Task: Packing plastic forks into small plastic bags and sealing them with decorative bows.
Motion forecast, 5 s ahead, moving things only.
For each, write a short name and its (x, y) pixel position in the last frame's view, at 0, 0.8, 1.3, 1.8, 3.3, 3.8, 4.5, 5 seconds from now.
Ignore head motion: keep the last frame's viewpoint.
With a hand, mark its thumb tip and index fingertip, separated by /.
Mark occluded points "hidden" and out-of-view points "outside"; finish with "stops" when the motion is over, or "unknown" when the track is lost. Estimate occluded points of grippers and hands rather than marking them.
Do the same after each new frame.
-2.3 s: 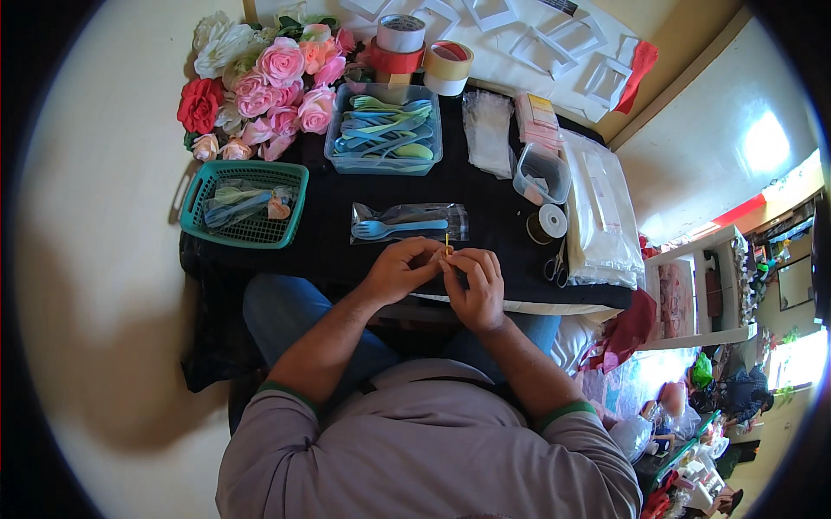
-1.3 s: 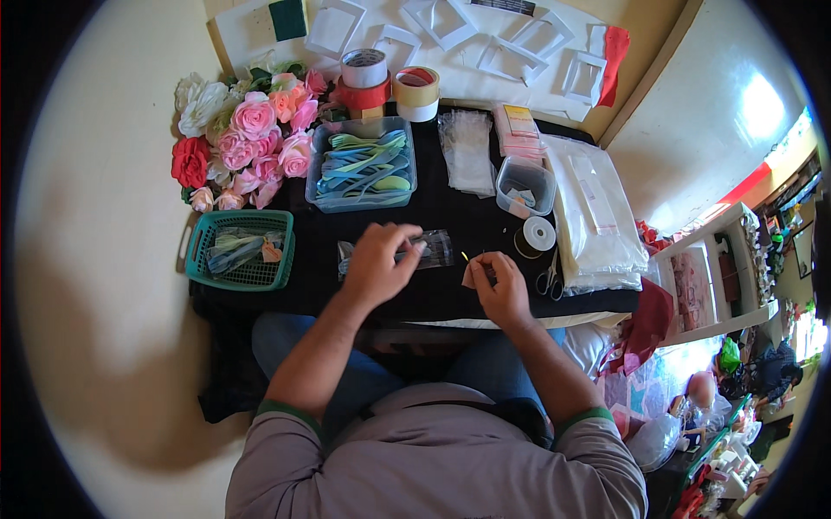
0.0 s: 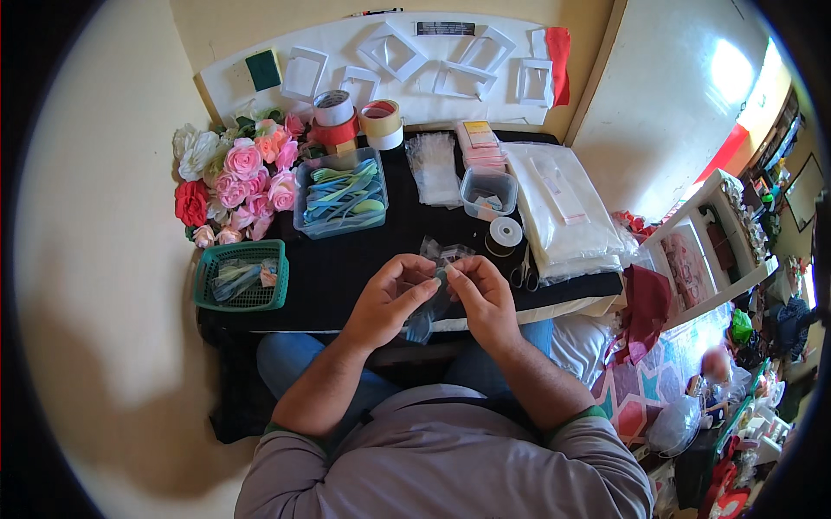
clear bag of blue cutlery: (432, 291) (440, 319) (424, 326) (423, 327) (410, 335) (426, 329) stops
left hand: (433, 284)/(433, 267) (431, 288)/(436, 284) (421, 293)/(427, 289) (419, 293)/(427, 282) (405, 312)/(411, 310) (419, 301)/(423, 294) (418, 311)/(418, 302) (417, 311)/(419, 303)
right hand: (451, 273)/(450, 272) (452, 287)/(456, 287) (440, 300)/(433, 290) (439, 302)/(436, 291) (420, 323)/(420, 315) (440, 315)/(439, 306) (439, 315)/(444, 305) (438, 317)/(440, 312)

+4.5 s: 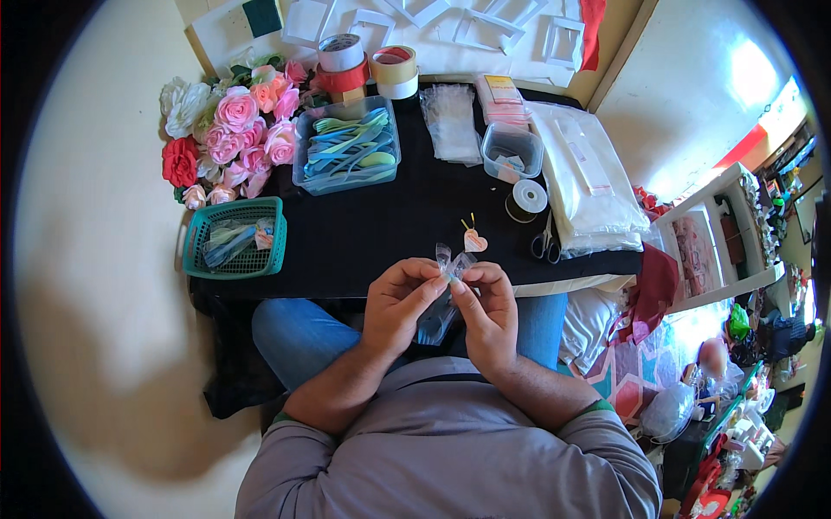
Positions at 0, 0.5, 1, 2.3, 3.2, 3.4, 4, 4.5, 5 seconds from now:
clear bag of blue cutlery: (440, 304) (441, 311) (437, 317) (428, 274) (388, 254) (390, 253) (392, 261) (401, 265) (398, 265)
heart tag with gold twist tie: (474, 240) (474, 240) (474, 240) hidden (471, 242) (472, 240) (399, 241) (422, 234) (421, 226)
left hand: (435, 283)/(436, 272) (435, 283)/(437, 274) (428, 278)/(437, 270) (424, 222)/(433, 216) (380, 208)/(382, 206) (384, 209)/(385, 208) (395, 223)/(395, 220) (402, 233)/(402, 224) (399, 234)/(399, 225)
right hand: (460, 288)/(466, 278) (459, 291)/(461, 285) (449, 300)/(448, 277) (441, 250)/(435, 211) (477, 234)/(482, 232) (479, 234)/(484, 231) (414, 242)/(418, 231) (418, 230)/(423, 222) (416, 224)/(420, 229)

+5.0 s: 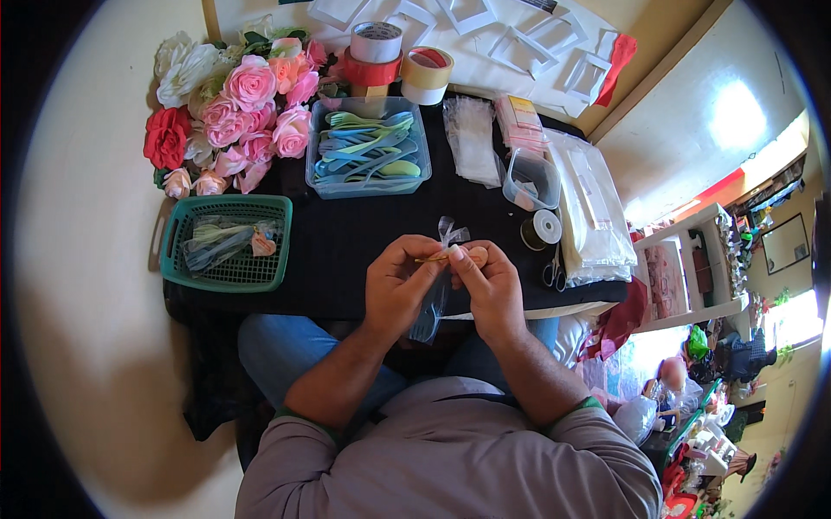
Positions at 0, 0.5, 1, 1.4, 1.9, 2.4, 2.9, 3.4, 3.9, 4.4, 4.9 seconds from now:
clear bag of blue cutlery: (434, 292) (439, 292) (439, 290) (447, 299) (465, 282) (497, 297) (486, 337) (463, 351) (429, 347) (408, 336) (370, 309)
heart tag with gold twist tie: (474, 257) (484, 259) (479, 263) (490, 274) (495, 290) (524, 315) (506, 327) (479, 363) (455, 353) (437, 355) (446, 349)
left hand: (438, 259)/(439, 249) (444, 262)/(444, 253) (448, 262)/(446, 254) (457, 271)/(457, 260) (455, 273)/(466, 270) (480, 293)/(492, 271) (480, 304)/(493, 286) (465, 337)/(482, 332) (431, 339)/(446, 333) (416, 335)/(426, 331) (432, 350)/(448, 347)
right hand: (458, 250)/(455, 254) (472, 250)/(468, 259) (469, 258)/(463, 262) (470, 268)/(468, 268) (469, 284)/(474, 276) (504, 307)/(514, 297) (506, 372)/(511, 313) (484, 339)/(481, 312) (449, 325)/(449, 320) (437, 315)/(434, 319) (449, 315)/(451, 340)

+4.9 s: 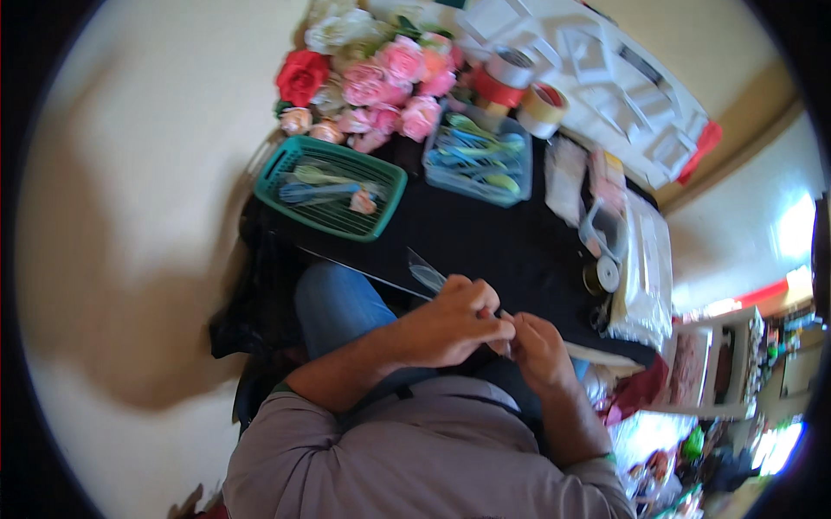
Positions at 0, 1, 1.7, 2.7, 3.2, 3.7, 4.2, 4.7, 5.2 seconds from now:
clear bag of blue cutlery: (448, 288) (564, 370) (528, 367) (449, 328) (424, 326) (471, 319) (461, 331) (410, 210) (349, 189)
heart tag with gold twist tie: (501, 344) (521, 364) (525, 359) (482, 331) (468, 315) (469, 321) (468, 331) (416, 235) (364, 205)
left hand: (490, 340)/(508, 339) (522, 338)/(530, 338) (529, 335)/(535, 336) (476, 308)/(486, 308) (460, 290)/(468, 287) (466, 290)/(469, 291) (468, 305)/(479, 303) (415, 211)/(420, 204) (358, 191)/(357, 175)
right hand: (511, 317)/(505, 340) (536, 340)/(542, 337) (547, 332)/(542, 331) (500, 301)/(491, 307) (500, 300)/(488, 294) (483, 310)/(479, 292) (475, 314)/(478, 308) (509, 263)/(509, 242) (512, 250)/(504, 251)

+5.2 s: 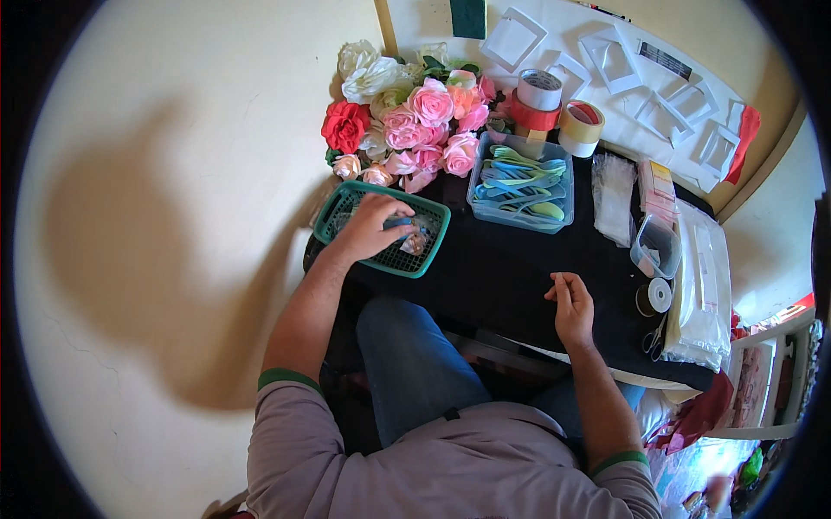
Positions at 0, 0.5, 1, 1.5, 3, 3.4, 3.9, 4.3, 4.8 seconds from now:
heart tag with gold twist tie: (413, 243) (407, 259) (408, 259) hidden hidden hidden hidden hidden hidden
green plastic fork: hidden hidden hidden hidden (578, 249) (573, 247) (573, 248) (569, 241) (557, 237)
green plastic spoon: hidden hidden hidden hidden hidden (536, 199) (539, 201) (538, 155) (543, 243)
left hand: (408, 229)/(407, 215) (395, 234)/(396, 230) (419, 223)/(421, 217) (511, 178)/(506, 173) (552, 210)/(547, 202) (540, 210)/(543, 195) (544, 203)/(540, 199) (540, 128)/(548, 136) (544, 221)/(546, 209)

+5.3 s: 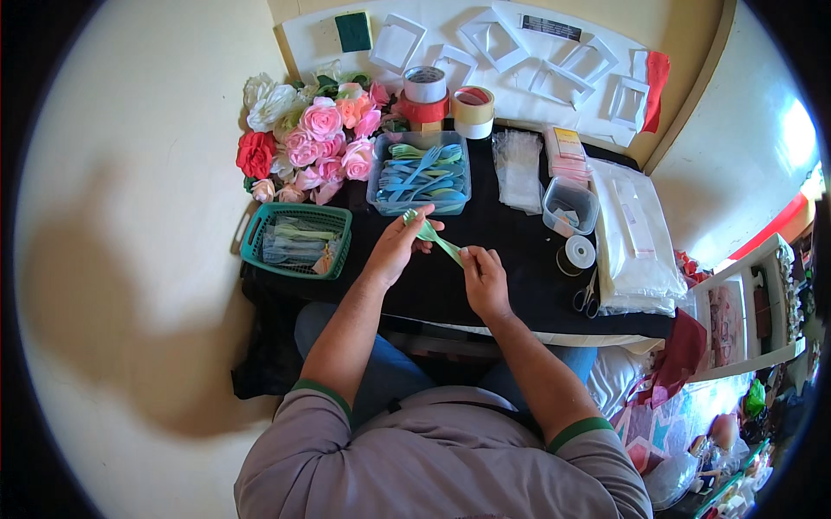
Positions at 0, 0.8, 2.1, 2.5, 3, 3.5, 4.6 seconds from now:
green plastic fork: (438, 239) (432, 251) (487, 269) (487, 269) (492, 272) (485, 269) (496, 271)
green plastic spoon: (435, 237) (429, 252) (484, 270) (484, 270) (489, 272) (482, 269) (494, 272)
small empty clear plastic bag: hidden hidden (518, 179) (519, 185) (522, 198) (520, 219) (514, 233)
left hand: (420, 215)/(431, 207) (411, 236)/(413, 228) (506, 206)/(505, 201) (502, 187)/(499, 187) (515, 211)/(512, 205) (514, 171)/(515, 164) (517, 184)/(496, 187)
right hand: (466, 253)/(466, 255) (466, 258)/(466, 256) (523, 266)/(527, 270) (523, 265)/(527, 269) (522, 265)/(527, 270) (522, 265)/(526, 269) (530, 278)/(532, 260)

